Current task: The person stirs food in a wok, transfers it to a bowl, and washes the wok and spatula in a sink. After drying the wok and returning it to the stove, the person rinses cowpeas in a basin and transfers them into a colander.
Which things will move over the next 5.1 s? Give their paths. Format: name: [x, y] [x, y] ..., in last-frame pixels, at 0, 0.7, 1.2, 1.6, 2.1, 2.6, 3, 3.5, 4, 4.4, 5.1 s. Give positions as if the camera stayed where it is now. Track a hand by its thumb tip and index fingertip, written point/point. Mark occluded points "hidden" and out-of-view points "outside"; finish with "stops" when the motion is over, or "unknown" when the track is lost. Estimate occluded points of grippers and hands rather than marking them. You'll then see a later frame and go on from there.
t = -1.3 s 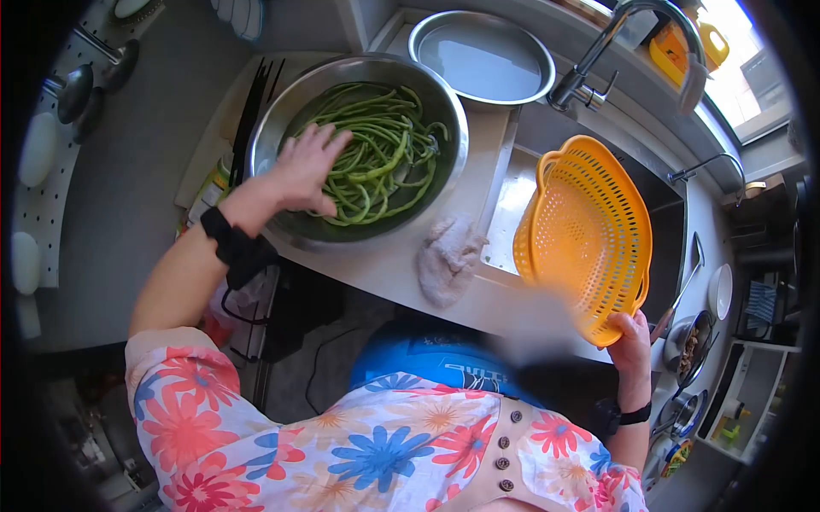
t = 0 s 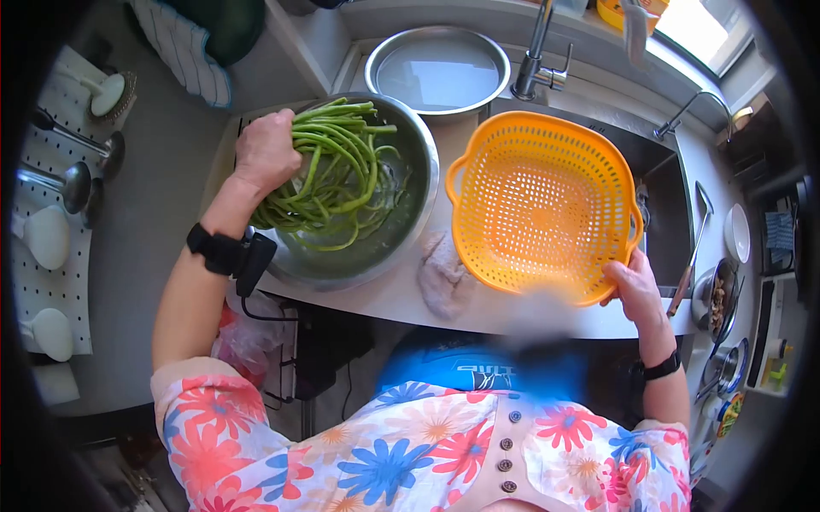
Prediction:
orange plastic colander: [543, 209] [522, 142] [419, 112] [454, 139] [450, 158] [435, 175] [519, 195] [533, 210] [539, 209] [526, 199] [528, 205]
large bunch of green cowpeas: [327, 160] [258, 41] [304, 18] [422, 151] [505, 215] stops
few loose green cowpea strands: hidden [331, 240] [331, 240] [331, 240] [331, 240] [331, 240] [331, 240] [346, 212] [314, 215] [353, 136] [450, 211]
left hand: [290, 145]/[287, 130] outside outside [405, 146]/[401, 126] [351, 130]/[368, 78] [382, 125]/[407, 111] [347, 224]/[357, 169] [322, 221]/[326, 213] [313, 219]/[314, 217] [375, 19]/[378, 22] [417, 173]/[435, 148]
right hand: [609, 265]/[602, 247] [599, 184]/[594, 163] [496, 138]/[493, 122] [540, 168]/[528, 148] [539, 199]/[528, 173] [535, 218]/[526, 180] [598, 257]/[595, 221] [604, 276]/[603, 241] [609, 272]/[605, 238] [602, 257]/[597, 224] [605, 269]/[601, 233]

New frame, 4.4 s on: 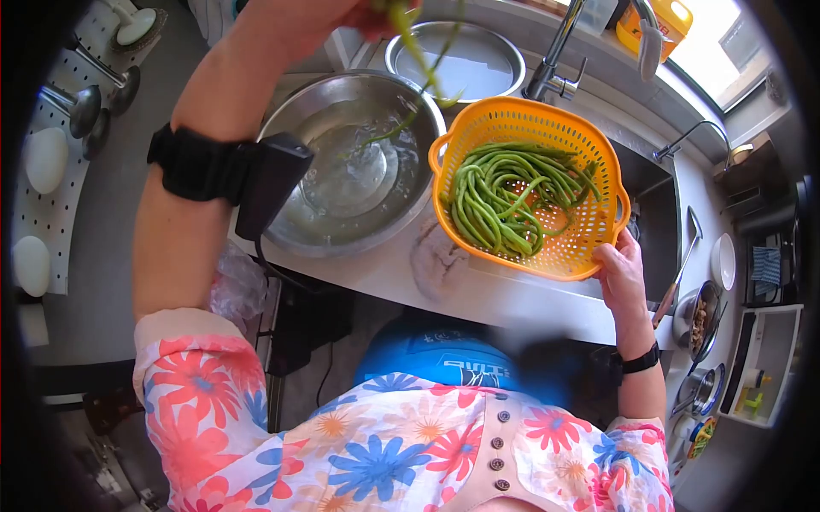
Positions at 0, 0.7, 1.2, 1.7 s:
orange plastic colander: [529, 188] [531, 195] [517, 202] [522, 181]
large bunch of green cowpeas: [510, 195] [510, 195] [502, 212] [499, 188]
few loose green cowpea strands: [416, 58] [476, 161] hidden hidden
left hand: outside [429, 147]/[448, 128] [507, 216]/[536, 207] [321, 232]/[334, 214]
right hand: [598, 251]/[595, 220] [599, 264]/[597, 230] [586, 271]/[584, 239] [590, 249]/[586, 215]

